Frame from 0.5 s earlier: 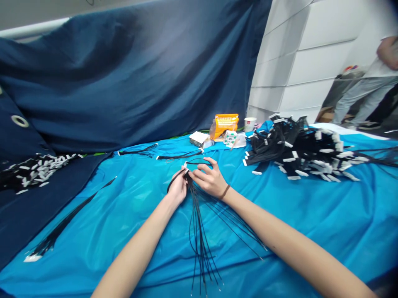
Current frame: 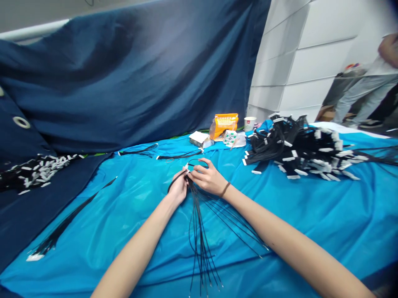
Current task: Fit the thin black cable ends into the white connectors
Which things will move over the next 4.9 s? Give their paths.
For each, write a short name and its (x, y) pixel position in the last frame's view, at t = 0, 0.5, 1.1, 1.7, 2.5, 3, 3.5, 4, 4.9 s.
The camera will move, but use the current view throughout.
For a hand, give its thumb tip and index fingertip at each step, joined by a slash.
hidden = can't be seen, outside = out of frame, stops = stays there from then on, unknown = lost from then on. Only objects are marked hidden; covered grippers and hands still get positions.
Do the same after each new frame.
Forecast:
right hand: (192, 176)/(190, 178) (191, 174)/(190, 175) (194, 166)/(192, 167) (210, 152)/(207, 151) (195, 167)/(198, 174) (194, 170)/(198, 176) (197, 166)/(197, 171) (196, 168)/(191, 165) (190, 182)/(193, 177)

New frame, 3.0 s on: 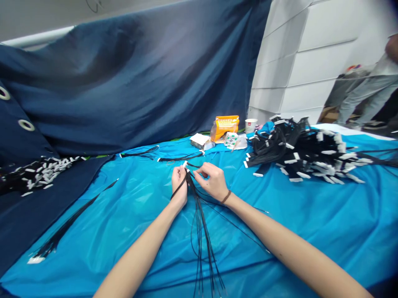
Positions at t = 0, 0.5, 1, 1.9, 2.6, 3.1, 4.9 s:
left hand: (183, 165)/(186, 172) (185, 165)/(187, 171) (192, 168)/(192, 174) (181, 164)/(182, 170) (181, 163)/(183, 171) (184, 170)/(183, 171) (186, 170)/(187, 170)
right hand: (195, 172)/(199, 178) (198, 168)/(199, 173) (198, 171)/(192, 167) (192, 185)/(195, 179) (203, 188)/(207, 187) (207, 176)/(210, 176) (194, 175)/(190, 174)

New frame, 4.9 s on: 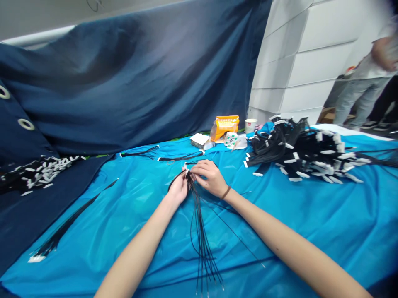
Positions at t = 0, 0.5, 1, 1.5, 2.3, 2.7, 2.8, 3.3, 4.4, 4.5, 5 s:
left hand: (186, 169)/(188, 169) (185, 168)/(186, 171) (182, 164)/(185, 172) (182, 164)/(185, 171) (182, 164)/(185, 171) (189, 166)/(190, 172) (190, 166)/(191, 173) (192, 167)/(192, 175) (194, 168)/(193, 175) (194, 168)/(193, 175) (184, 164)/(186, 168)
right hand: (194, 174)/(190, 174) (222, 145)/(218, 145) (197, 170)/(197, 175) (197, 171)/(198, 175) (198, 167)/(200, 173) (198, 170)/(198, 172) (198, 170)/(198, 172) (199, 171)/(197, 174) (200, 171)/(195, 173) (200, 171)/(195, 173) (192, 179)/(189, 169)

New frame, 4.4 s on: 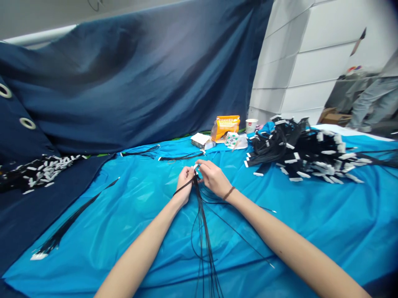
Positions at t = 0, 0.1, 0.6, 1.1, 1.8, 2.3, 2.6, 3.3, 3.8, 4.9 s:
left hand: (195, 167)/(194, 174) (195, 167)/(194, 174) (185, 164)/(186, 168) (182, 164)/(183, 167) unknown
right hand: (201, 170)/(195, 172) (201, 170)/(195, 173) (193, 179)/(190, 169) (201, 171)/(200, 172) (194, 178)/(188, 177) (193, 180)/(189, 180) (192, 177)/(190, 177) (205, 158)/(203, 157) (222, 147)/(220, 144) (198, 169)/(201, 175)

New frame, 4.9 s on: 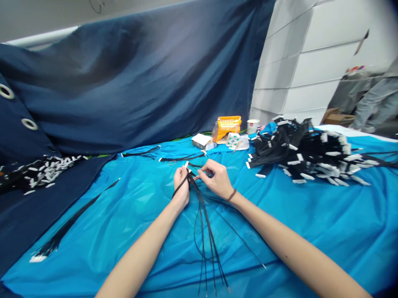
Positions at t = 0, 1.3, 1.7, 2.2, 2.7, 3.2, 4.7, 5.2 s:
left hand: (186, 164)/(188, 171) (186, 164)/(188, 171) (187, 165)/(189, 171) (193, 166)/(193, 172) (194, 167)/(194, 173) stops

